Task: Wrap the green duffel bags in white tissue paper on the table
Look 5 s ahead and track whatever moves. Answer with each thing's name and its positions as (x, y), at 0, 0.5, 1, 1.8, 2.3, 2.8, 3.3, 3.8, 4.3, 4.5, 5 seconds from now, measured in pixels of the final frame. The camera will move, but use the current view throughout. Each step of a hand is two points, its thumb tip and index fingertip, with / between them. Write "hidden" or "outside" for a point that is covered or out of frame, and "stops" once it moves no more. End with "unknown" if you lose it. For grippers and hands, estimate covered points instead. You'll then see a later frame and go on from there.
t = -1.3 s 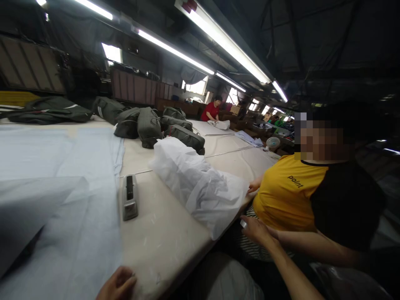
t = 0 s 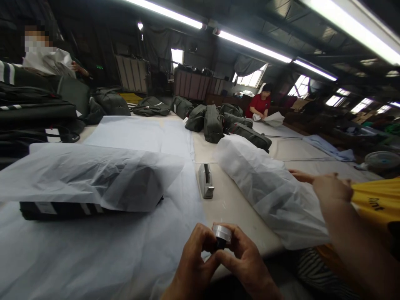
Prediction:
black plastic tape spindle: (220, 243) (202, 255) (194, 243) (174, 259) (174, 264) (175, 264) (172, 269) (168, 274) (163, 248) (158, 254) (159, 268)
roll of clear tape: (222, 233) (203, 242) (186, 241) (167, 255) (168, 256) (176, 252) (175, 256) (172, 263) (167, 242) (163, 247) (162, 257)
left hand: (223, 252)/(215, 251) (198, 237)/(205, 229) (178, 247)/(190, 226) (165, 262)/(178, 239) (167, 272)/(179, 245) (168, 269)/(174, 245) (169, 278)/(174, 244) (166, 277)/(173, 259) (159, 247)/(173, 236) (163, 260)/(173, 243) (156, 267)/(163, 250)
right hand: (218, 252)/(217, 230) (203, 257)/(200, 225) (195, 250)/(196, 244) (180, 266)/(170, 257) (175, 276)/(172, 261) (179, 279)/(179, 249) (180, 274)/(180, 250) (175, 278)/(174, 259) (170, 265)/(175, 240) (167, 260)/(167, 246) (164, 275)/(164, 248)

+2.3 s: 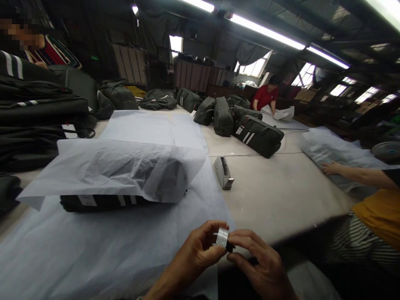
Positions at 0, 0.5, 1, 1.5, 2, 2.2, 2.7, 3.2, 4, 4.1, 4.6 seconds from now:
black plastic tape spindle: (229, 245) (227, 245) (226, 249) (226, 254) (213, 232) (211, 237) (217, 248) (219, 253) (220, 235) (221, 235) (228, 228)
roll of clear tape: (223, 238) (225, 236) (226, 239) (226, 244) (215, 227) (214, 231) (217, 239) (219, 245) (220, 230) (220, 231) (227, 227)
left hand: (228, 251)/(229, 229) (225, 249)/(223, 229) (225, 256)/(225, 228) (222, 256)/(228, 241) (213, 231)/(218, 222) (218, 242)/(220, 227) (216, 247)/(216, 234) (217, 253)/(223, 239) (219, 235)/(224, 224) (220, 235)/(224, 226) (226, 246)/(223, 210)
right hand: (231, 255)/(229, 242) (229, 257)/(226, 233) (233, 254)/(229, 234) (232, 256)/(230, 241) (221, 246)/(223, 225) (220, 241)/(220, 230) (219, 254)/(218, 232) (223, 258)/(222, 238) (223, 235)/(219, 227) (222, 236)/(219, 228) (233, 223)/(225, 220)

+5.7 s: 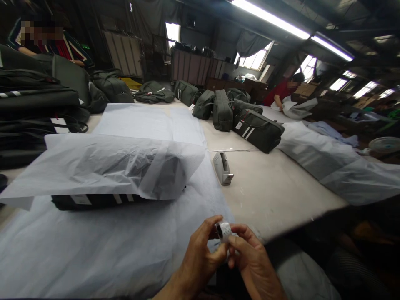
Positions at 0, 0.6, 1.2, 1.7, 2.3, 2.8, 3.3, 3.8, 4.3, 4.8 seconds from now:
black plastic tape spindle: (220, 232) (223, 233) hidden hidden (225, 244) (225, 244) (225, 244) (223, 241) stops
roll of clear tape: (224, 232) (227, 233) (229, 251) (229, 256) (228, 246) (227, 245) (227, 244) (226, 241) stops
left hand: (224, 244)/(224, 220) (228, 246)/(228, 222) (231, 256)/(238, 245) (230, 260)/(237, 257) (230, 258)/(234, 243) (226, 260)/(231, 234) (225, 258)/(229, 233) (226, 254)/(229, 232) (226, 252)/(230, 232) (222, 252)/(228, 233)
right hand: (230, 235)/(230, 231) (232, 233)/(232, 229) (242, 250)/(233, 250) unknown

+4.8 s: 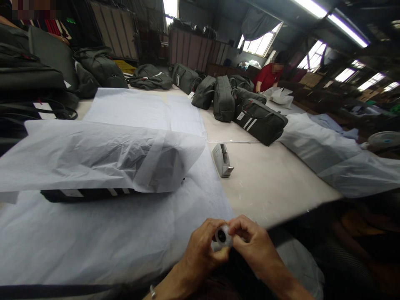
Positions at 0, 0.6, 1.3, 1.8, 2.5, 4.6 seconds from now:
black plastic tape spindle: (221, 236) (223, 239) (226, 241) (227, 179) hidden hidden
roll of clear tape: (224, 237) (226, 241) (230, 244) (230, 178) hidden (222, 156)
left hand: (222, 246)/(228, 228) (226, 249)/(230, 228) (223, 262)/(234, 227) (226, 187)/(233, 172) (220, 152)/(218, 139) (190, 195)/(199, 188)
right hand: (232, 236)/(231, 235) (237, 242)/(227, 231) (238, 216)/(238, 223) (237, 176)/(233, 172) unknown

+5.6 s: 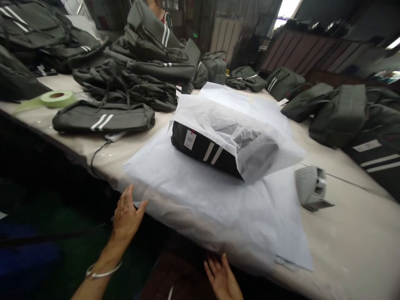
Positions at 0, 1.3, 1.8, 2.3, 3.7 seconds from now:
white tissue paper sheet: (234, 137) (212, 130) (209, 137) (225, 127) (235, 126)
left hand: (144, 199)/(132, 186) (245, 162)/(242, 162) (238, 167)/(235, 169) unknown

